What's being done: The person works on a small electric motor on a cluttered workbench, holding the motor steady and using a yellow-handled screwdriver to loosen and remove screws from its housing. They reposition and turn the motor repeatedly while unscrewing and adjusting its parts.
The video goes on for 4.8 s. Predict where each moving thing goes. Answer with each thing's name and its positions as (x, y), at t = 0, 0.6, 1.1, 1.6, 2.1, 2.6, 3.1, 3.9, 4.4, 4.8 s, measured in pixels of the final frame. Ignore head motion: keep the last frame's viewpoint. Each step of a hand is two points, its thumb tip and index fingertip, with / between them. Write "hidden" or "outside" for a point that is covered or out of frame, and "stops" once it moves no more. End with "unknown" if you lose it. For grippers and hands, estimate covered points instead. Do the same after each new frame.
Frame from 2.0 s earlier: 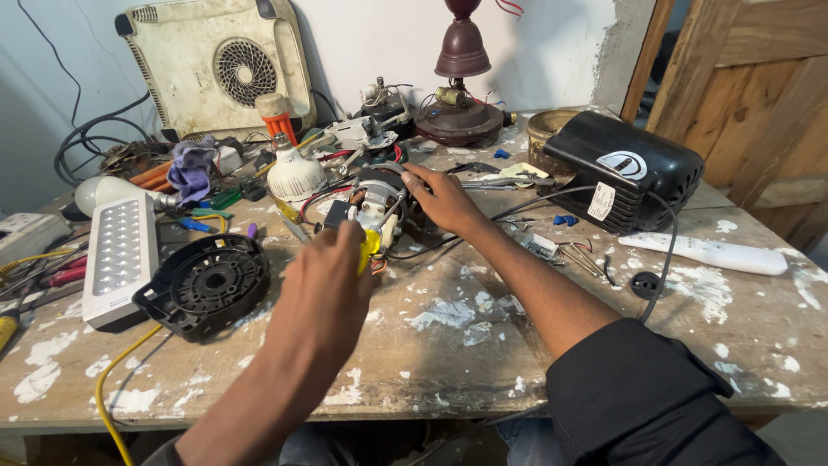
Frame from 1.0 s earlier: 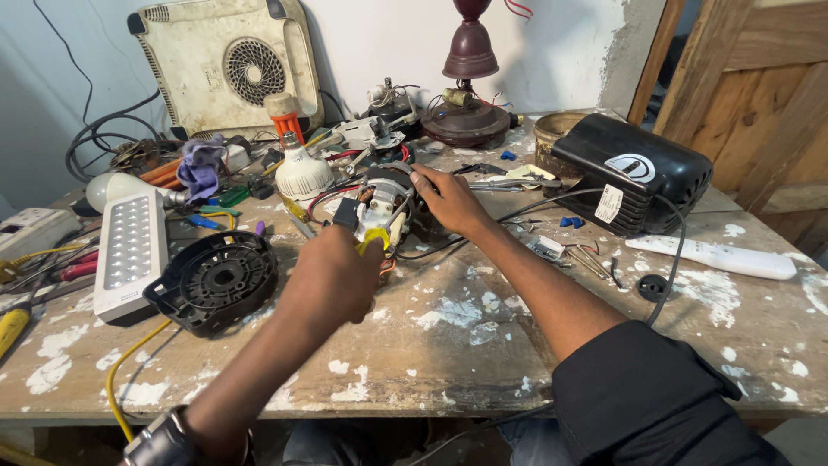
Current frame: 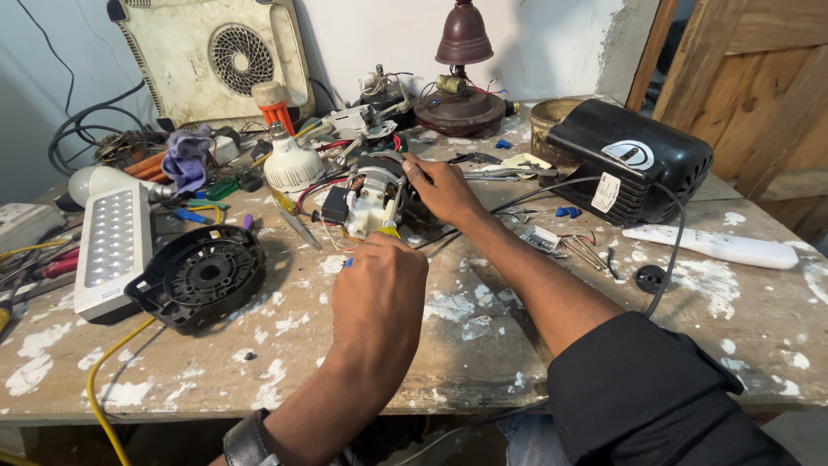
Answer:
yellow-handled screwdriver: (388, 234) (360, 218) (325, 222) (345, 240) (372, 244) (377, 247) stops
left hand: (381, 264)/(373, 265) (349, 257)/(345, 262) (318, 211)/(321, 245) (330, 233)/(340, 263) (347, 244)/(375, 262) (355, 244)/(380, 262) (366, 305)/(371, 245) (377, 254)/(380, 262) (395, 283)/(361, 268) (389, 274)/(353, 261)
right hand: (406, 166)/(408, 157) (393, 175)/(398, 157) (396, 174)/(399, 156) (396, 176)/(391, 158) (407, 202)/(399, 188) (409, 198)/(401, 191) (407, 199)/(396, 182) (413, 191)/(406, 183) (409, 195)/(404, 185) (404, 201)/(398, 187)

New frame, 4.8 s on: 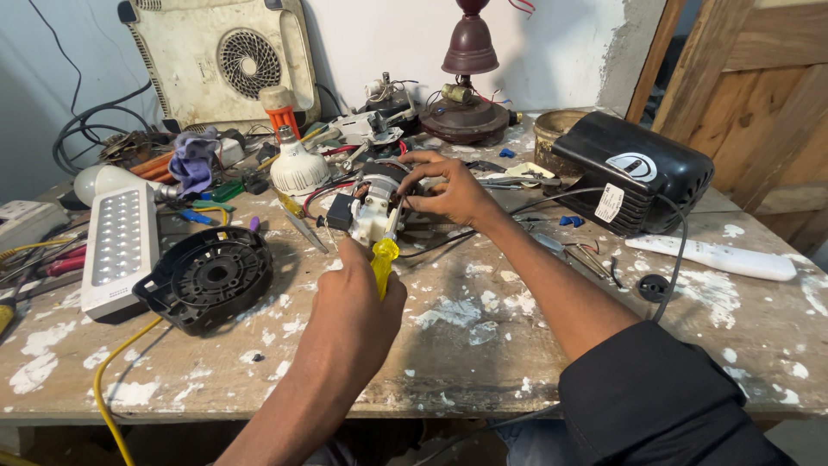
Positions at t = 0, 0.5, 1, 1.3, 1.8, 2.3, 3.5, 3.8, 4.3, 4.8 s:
left hand: (394, 278)/(357, 265) (361, 300)/(353, 259) (366, 285)/(354, 257) (375, 286)/(374, 284) (369, 289)/(357, 261) (367, 248)/(380, 277) (397, 288)/(387, 278) (380, 282)/(389, 255) (391, 300)/(395, 272) (430, 271)/(404, 270)
right hand: (408, 207)/(402, 192) (407, 206)/(399, 196) (402, 209)/(399, 174) (405, 207)/(400, 179) (403, 205)/(401, 182) stops

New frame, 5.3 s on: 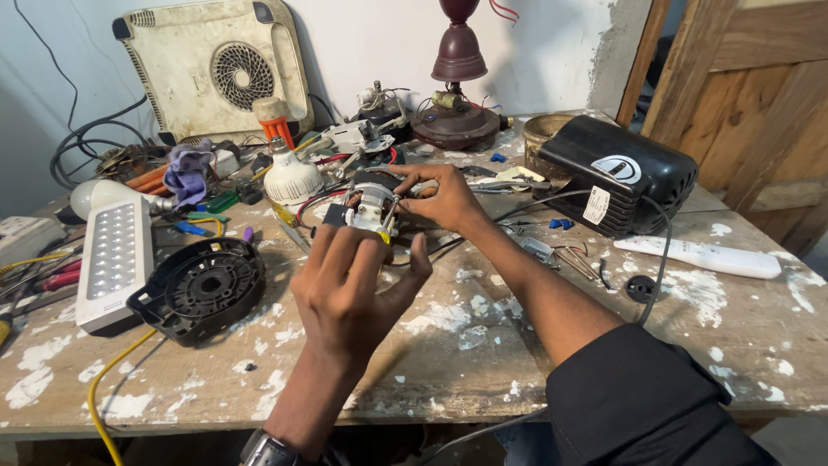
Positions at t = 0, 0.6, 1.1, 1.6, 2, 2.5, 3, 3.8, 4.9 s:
yellow-handled screwdriver: (384, 237) (385, 251) (380, 245) (383, 248) (381, 244) (380, 240) (363, 238) (390, 257) (399, 258)
left hand: (416, 237)/(383, 261) (381, 299)/(381, 272) (395, 266)/(396, 257) (386, 290)/(390, 272) (392, 273)/(388, 281) (391, 247)/(394, 260) (350, 229)/(356, 234) (396, 255)/(412, 263) (389, 253)/(400, 268)
right hand: (401, 205)/(398, 194) (403, 207)/(400, 194) (401, 207)/(402, 194) (403, 207)/(402, 195) (402, 206)/(403, 195) (400, 206)/(401, 194) (401, 209)/(402, 193) (404, 207)/(408, 193) (427, 190)/(428, 184)

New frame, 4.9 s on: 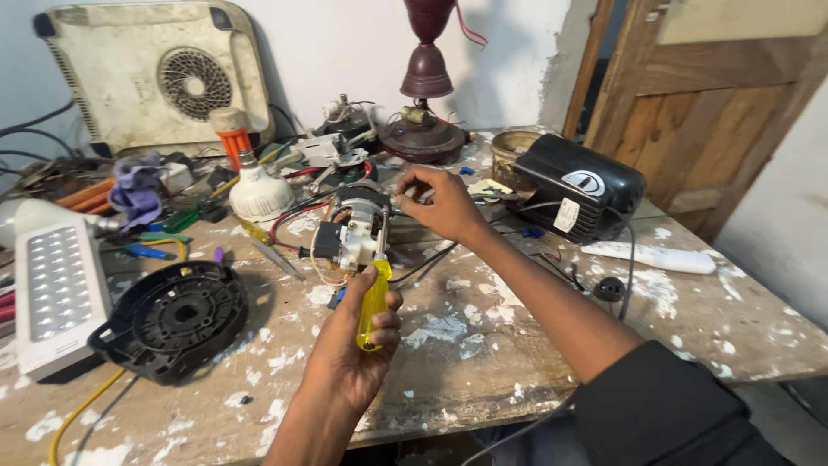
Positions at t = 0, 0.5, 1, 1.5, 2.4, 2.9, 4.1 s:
yellow-handled screwdriver: (379, 272) (408, 272) (397, 270) (403, 278) (405, 292) (403, 290) (393, 271)
left hand: (370, 268)/(379, 281) (391, 269)/(422, 275) (380, 268)/(414, 270) (428, 347)/(414, 312) (431, 350)/(426, 340) (431, 339)/(434, 343) (414, 291)/(394, 279)
right hand: (398, 202)/(398, 196) (434, 266)/(435, 291) (409, 253)/(423, 276) (404, 261)/(403, 281) (398, 280)/(410, 291) (399, 272)/(404, 286) (395, 248)/(399, 286)

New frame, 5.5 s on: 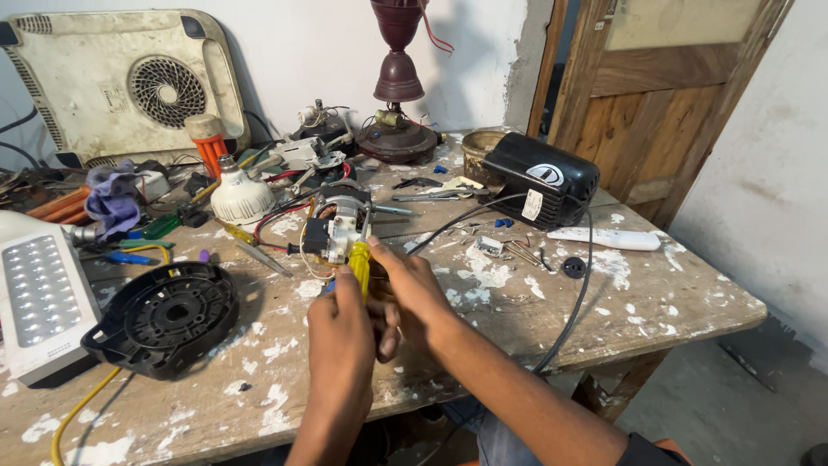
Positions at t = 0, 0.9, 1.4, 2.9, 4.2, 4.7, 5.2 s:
yellow-handled screwdriver: (360, 255) (371, 266) (374, 275) (364, 259) (362, 262) (379, 264) (382, 268)
left hand: (346, 264)/(388, 301) (357, 275)/(385, 292) (411, 302)/(386, 316) (385, 278)/(357, 289) (383, 295)/(344, 273) (385, 326)/(363, 280) (388, 320)/(375, 270)
right hand: (374, 238)/(363, 267) (373, 240)/(352, 271) (366, 249)/(360, 271) (368, 234)/(352, 261) (374, 244)/(357, 259) (388, 258)/(358, 270) (388, 252)/(350, 266)

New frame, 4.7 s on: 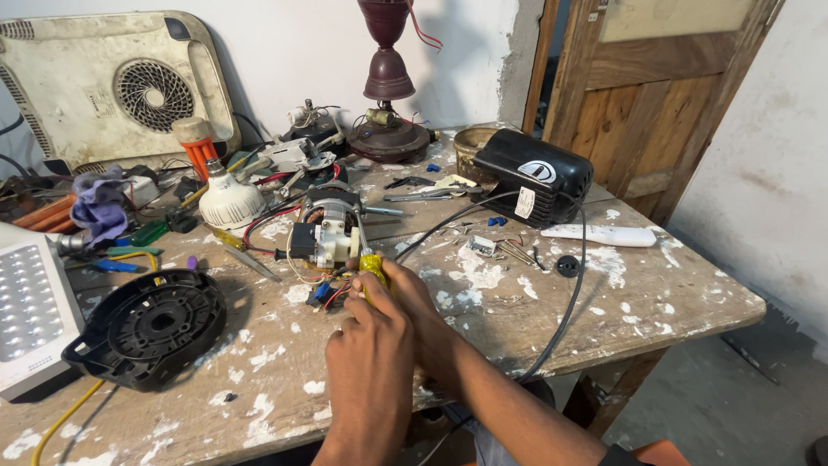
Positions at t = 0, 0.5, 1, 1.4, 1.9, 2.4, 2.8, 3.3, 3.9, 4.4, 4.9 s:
yellow-handled screwdriver: (371, 265) (376, 270) (371, 262) (365, 257) (374, 259) (378, 263) (366, 261) (391, 273) (391, 277) (385, 274) (383, 269)
left hand: (379, 328)/(355, 283) (381, 322)/(367, 272) (382, 327)/(367, 288) (359, 309)/(352, 276) (379, 314)/(364, 261) (406, 282)/(377, 296) (378, 269)/(396, 292) (384, 295)/(425, 304) (376, 304)/(422, 307) (420, 318)/(374, 284) (397, 287)/(418, 302)
right hand: (381, 259)/(350, 272) (382, 253)/(344, 268) (378, 240)/(351, 269) (372, 233)/(362, 270) (370, 206)/(352, 193) (367, 210)/(350, 196) (368, 210)/(351, 197) (365, 201)/(366, 193) (362, 217)/(361, 228) (360, 216)/(355, 226) (363, 213)/(354, 226)

